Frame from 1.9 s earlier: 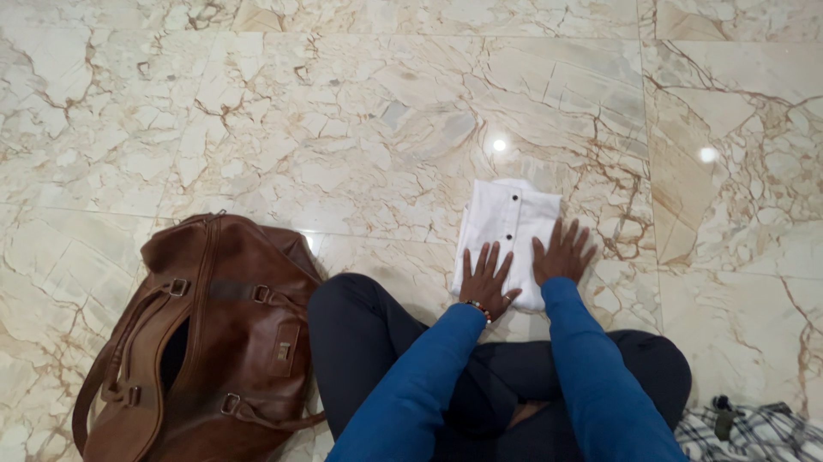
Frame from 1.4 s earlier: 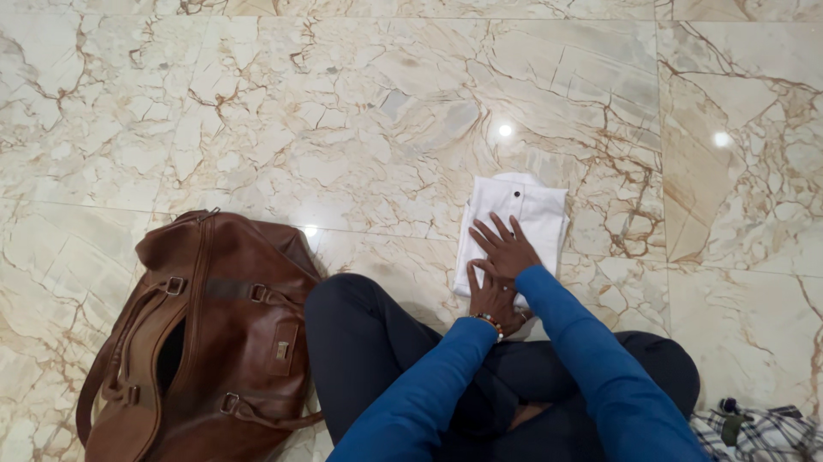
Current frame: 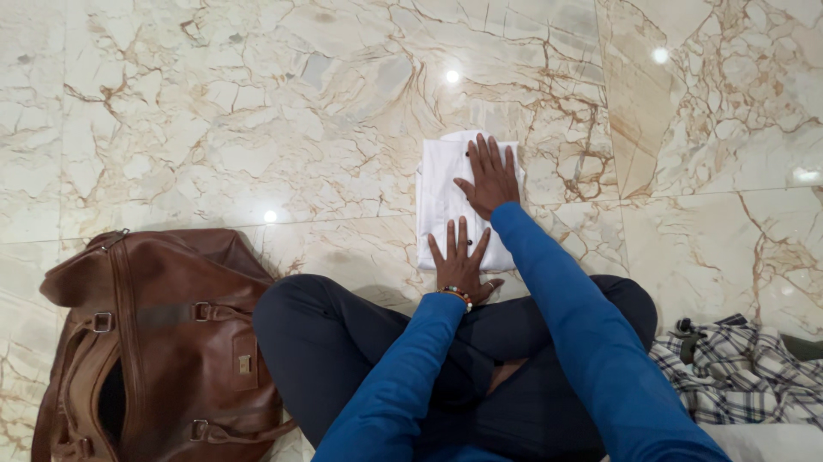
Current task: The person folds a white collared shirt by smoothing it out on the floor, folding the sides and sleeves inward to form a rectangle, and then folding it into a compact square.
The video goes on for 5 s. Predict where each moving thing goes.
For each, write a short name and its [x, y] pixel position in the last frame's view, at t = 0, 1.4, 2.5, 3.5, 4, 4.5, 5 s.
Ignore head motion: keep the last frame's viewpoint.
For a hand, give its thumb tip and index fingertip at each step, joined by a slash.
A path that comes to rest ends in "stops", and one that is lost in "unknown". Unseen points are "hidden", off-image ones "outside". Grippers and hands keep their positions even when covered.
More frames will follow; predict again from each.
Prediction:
white collared shirt: [468, 201] [468, 201] [468, 201] [482, 212] [487, 139] [458, 194] [464, 185]
left hand: [502, 285]/[486, 227] [506, 294]/[492, 234] [509, 290]/[493, 233] [485, 252]/[488, 233] [474, 139]/[456, 108] [467, 248]/[452, 244] [465, 224]/[445, 197]
right hand: [455, 182]/[471, 145] [465, 200]/[475, 161] [428, 195]/[425, 160] [536, 205]/[566, 176] [567, 183]/[590, 168] [547, 192]/[559, 180] [481, 219]/[476, 207]

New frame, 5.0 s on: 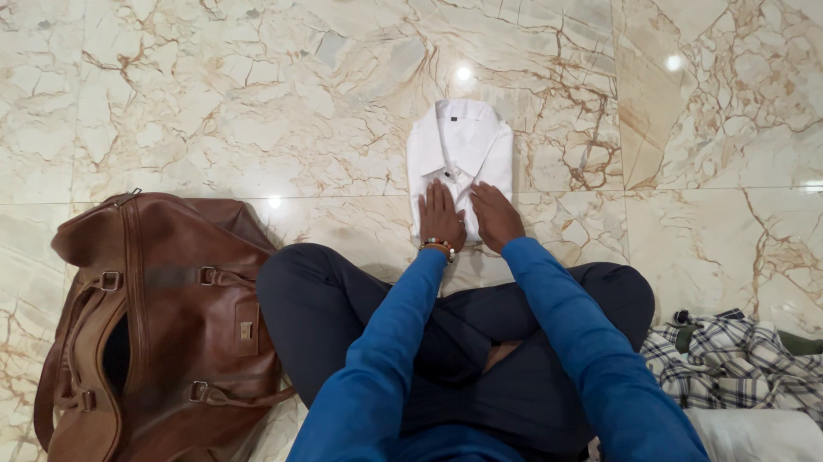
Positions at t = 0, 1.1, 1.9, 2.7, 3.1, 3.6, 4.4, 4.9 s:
white collared shirt: [460, 172] [459, 209] [462, 215] stops
left hand: [460, 212]/[442, 185] [454, 229]/[448, 224] [452, 217]/[453, 212] [452, 216]/[454, 212] [454, 215]/[453, 215] [447, 212]/[450, 210] [455, 213]/[457, 208] [455, 213]/[459, 208]
right hand: [475, 207]/[471, 195] [468, 226]/[478, 206] [460, 218]/[463, 208] [461, 220]/[466, 213] [464, 220]/[463, 210] [460, 217]/[469, 216] [466, 212]/[470, 204] [464, 214]/[472, 201]

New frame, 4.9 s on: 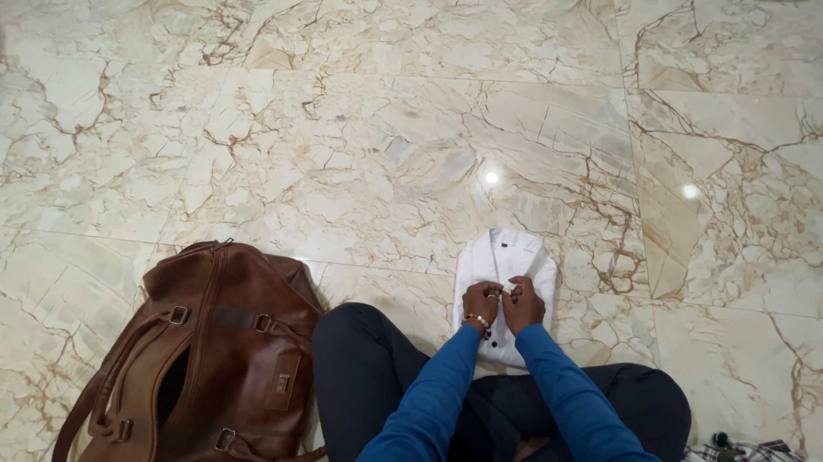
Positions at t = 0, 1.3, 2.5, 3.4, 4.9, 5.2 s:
right hand: [504, 293]/[513, 282] [500, 293]/[502, 296] [502, 292]/[505, 294] [501, 291]/[501, 291] stops

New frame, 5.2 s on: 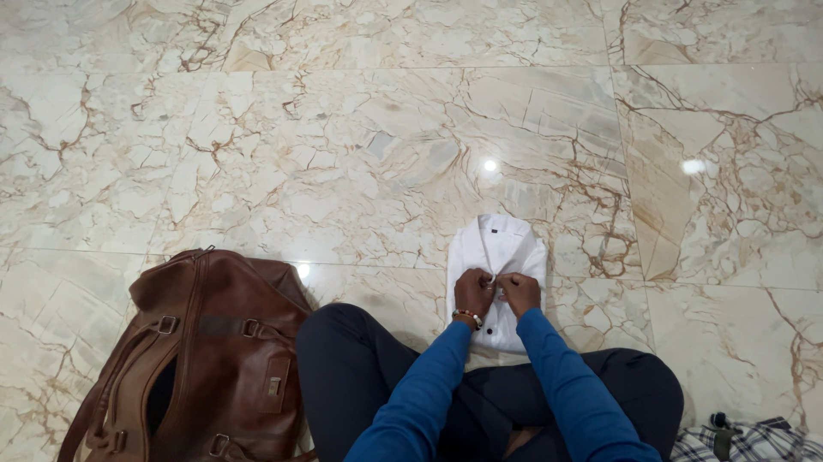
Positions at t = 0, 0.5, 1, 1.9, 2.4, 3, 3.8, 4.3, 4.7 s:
left hand: [493, 284]/[489, 279] [492, 284]/[490, 278] [490, 280]/[491, 276] [488, 283]/[486, 278] [488, 279]/[487, 277] [486, 279]/[479, 278] [485, 277]/[480, 274] [487, 287]/[487, 287] [497, 306]/[487, 280]

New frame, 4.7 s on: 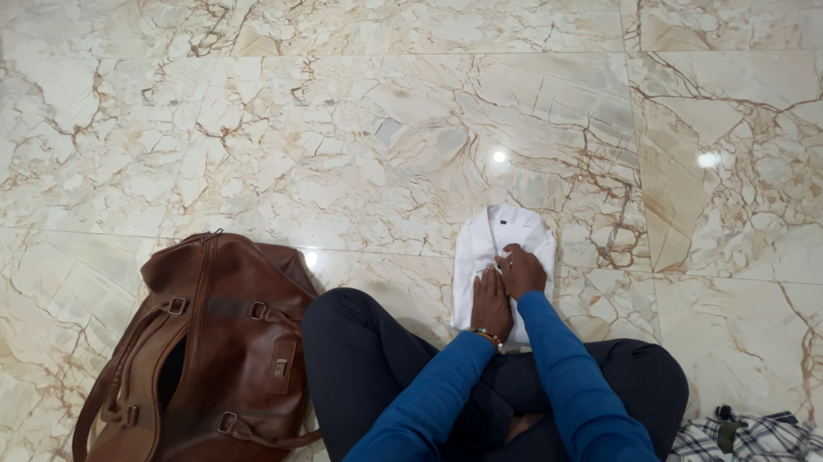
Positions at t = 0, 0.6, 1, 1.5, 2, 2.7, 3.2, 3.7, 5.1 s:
white collared shirt: [504, 273] [505, 272] [506, 274] [508, 275] [508, 275] [510, 278] [512, 273] [505, 247] [505, 247]
left hand: [506, 297]/[496, 271] [508, 297]/[500, 271] [510, 299]/[501, 271] [512, 302]/[503, 272] [512, 303]/[503, 272] [514, 306]/[504, 273] [514, 300]/[509, 268] [530, 304]/[511, 268] [523, 316]/[510, 284]
right hand: [497, 259]/[504, 256] [498, 252]/[503, 254] [495, 252]/[502, 254] [495, 252]/[503, 256] [498, 262]/[504, 261] [507, 264]/[512, 265] [516, 249]/[520, 253] [533, 251]/[530, 248] [452, 256]/[470, 218]

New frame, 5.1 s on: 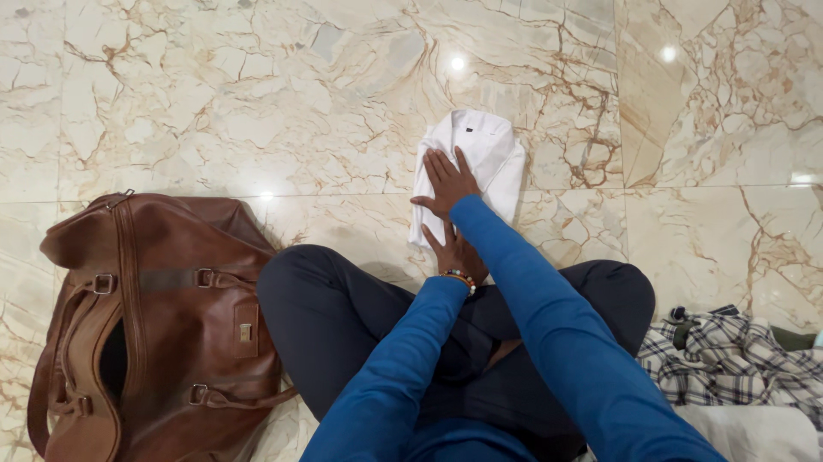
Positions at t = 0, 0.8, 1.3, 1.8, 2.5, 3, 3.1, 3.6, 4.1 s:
white collared shirt: [468, 184] [465, 186] [465, 199] [476, 215] [473, 219] [489, 215] [487, 212] [476, 218] [482, 215]
left hand: [492, 256]/[475, 223] [455, 244]/[437, 246] [447, 241]/[425, 239] [441, 251]/[418, 240] [447, 243]/[426, 229] [483, 207]/[487, 218] [488, 213]/[492, 214] [147, 239]/[58, 252] [159, 224]/[133, 245]
right hand: [412, 201]/[426, 155] [502, 170]/[527, 158] [516, 169]/[557, 152] [519, 195]/[525, 178] [504, 210]/[517, 175] [481, 240]/[500, 196] [484, 235]/[505, 196] [477, 231]/[496, 193] [481, 227]/[502, 195]

